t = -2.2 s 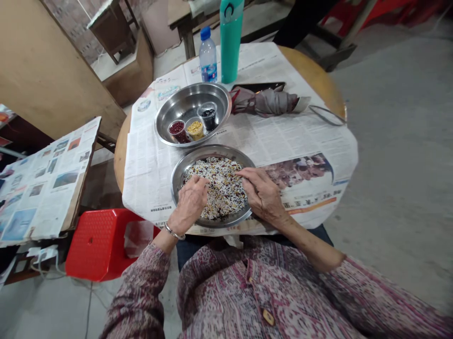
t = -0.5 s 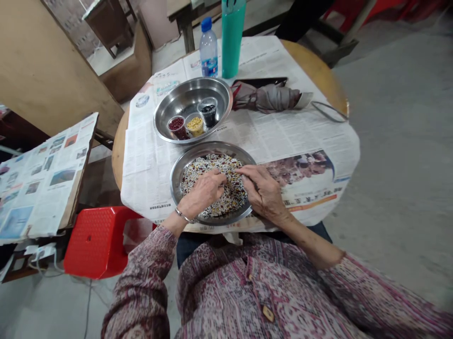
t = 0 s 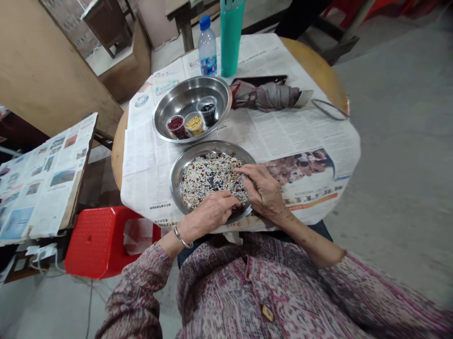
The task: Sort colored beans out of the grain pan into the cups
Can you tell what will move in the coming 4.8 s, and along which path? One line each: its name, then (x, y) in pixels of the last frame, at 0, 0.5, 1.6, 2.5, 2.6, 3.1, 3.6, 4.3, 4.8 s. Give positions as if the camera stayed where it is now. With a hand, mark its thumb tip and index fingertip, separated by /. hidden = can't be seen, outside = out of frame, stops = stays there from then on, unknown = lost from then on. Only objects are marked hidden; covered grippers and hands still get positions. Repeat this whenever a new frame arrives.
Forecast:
left hand: (230, 207)/(241, 210) (223, 170)/(228, 170) (233, 174)/(237, 161) (232, 190)/(233, 187) (218, 188)/(220, 186) (209, 180)/(213, 174) (203, 195)/(204, 188) (207, 198)/(210, 180) (216, 219)/(213, 222)
right hand: (244, 178)/(233, 172) (245, 178)/(234, 170) (245, 177)/(234, 170) (247, 177)/(237, 171) (247, 177)/(236, 169) (247, 179)/(237, 171) (234, 179)/(226, 176) (220, 190)/(209, 186) (234, 216)/(231, 221)

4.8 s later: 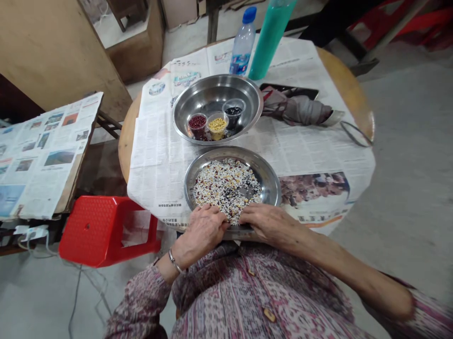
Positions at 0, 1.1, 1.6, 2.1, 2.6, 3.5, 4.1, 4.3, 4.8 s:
left hand: (227, 224)/(223, 227) (221, 193)/(221, 183) (213, 208)/(223, 202) (209, 200)/(215, 199) (213, 200)/(213, 186) (211, 185)/(211, 171) (206, 191)/(216, 188) (203, 193)/(210, 191) (201, 194)/(206, 192)
right hand: (244, 223)/(241, 228) (227, 189)/(220, 187) (239, 206)/(225, 205) (232, 207)/(221, 208) (219, 192)/(215, 185) (223, 178)/(219, 170) (224, 215)/(218, 215) (218, 199)/(213, 200) (231, 207)/(224, 199)

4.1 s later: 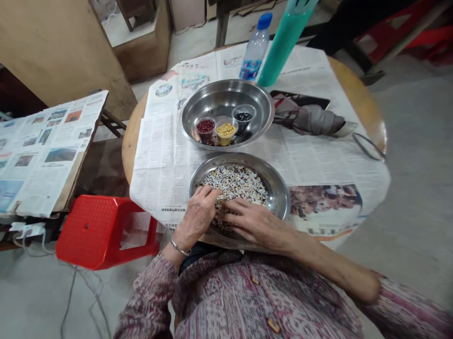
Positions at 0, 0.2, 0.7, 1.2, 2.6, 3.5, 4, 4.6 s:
left hand: (213, 196)/(223, 194) (210, 199)/(217, 198) (207, 200)/(213, 198) (206, 199)/(211, 199) (202, 197)/(208, 194) stops
right hand: (230, 222)/(223, 222) (224, 206)/(219, 206) (238, 215)/(231, 206) (233, 191)/(227, 184) (212, 206)/(206, 202) (247, 187)/(239, 181) (216, 207)/(204, 206) (225, 189)/(222, 189)

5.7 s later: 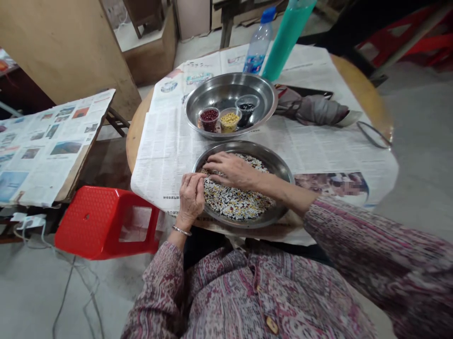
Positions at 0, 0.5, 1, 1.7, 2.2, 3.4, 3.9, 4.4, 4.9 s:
small yellow bean: hidden hidden hidden hidden hidden hidden hidden (229, 166) (227, 115)
right hand: (210, 176)/(203, 171) (239, 206)/(234, 209) (235, 167)/(228, 163) (251, 179)/(242, 179) (208, 199)/(203, 195) (227, 197)/(223, 198) (212, 182)/(209, 180) (231, 166)/(229, 169) (223, 118)/(226, 118)

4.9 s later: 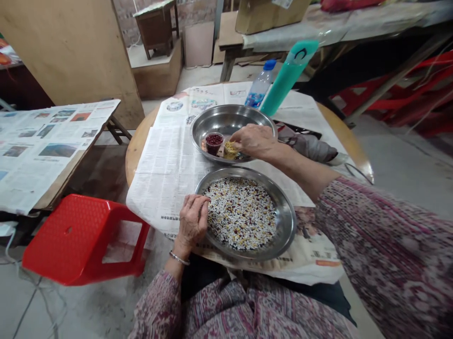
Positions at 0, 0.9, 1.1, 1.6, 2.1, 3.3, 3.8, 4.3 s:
right hand: (226, 142)/(229, 143) (236, 204)/(231, 206) (238, 238)/(241, 247) (217, 191)/(213, 186) (249, 196)/(243, 195) (232, 232)/(223, 231) (228, 194)/(221, 187) (252, 226)/(250, 233)

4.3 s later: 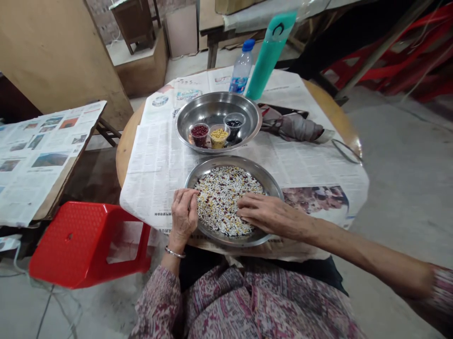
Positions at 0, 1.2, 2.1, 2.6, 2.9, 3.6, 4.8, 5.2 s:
left hand: (194, 196)/(201, 195) (194, 196)/(200, 195) (193, 196)/(200, 195) (219, 219)/(216, 197) (233, 216)/(242, 212) (232, 210)/(242, 212) (230, 192)/(238, 192) (245, 198)/(243, 177)
right hand: (242, 214)/(242, 220) (231, 118)/(234, 124) (228, 186)/(223, 190) (252, 198)/(245, 198) (260, 199)/(254, 200) stops

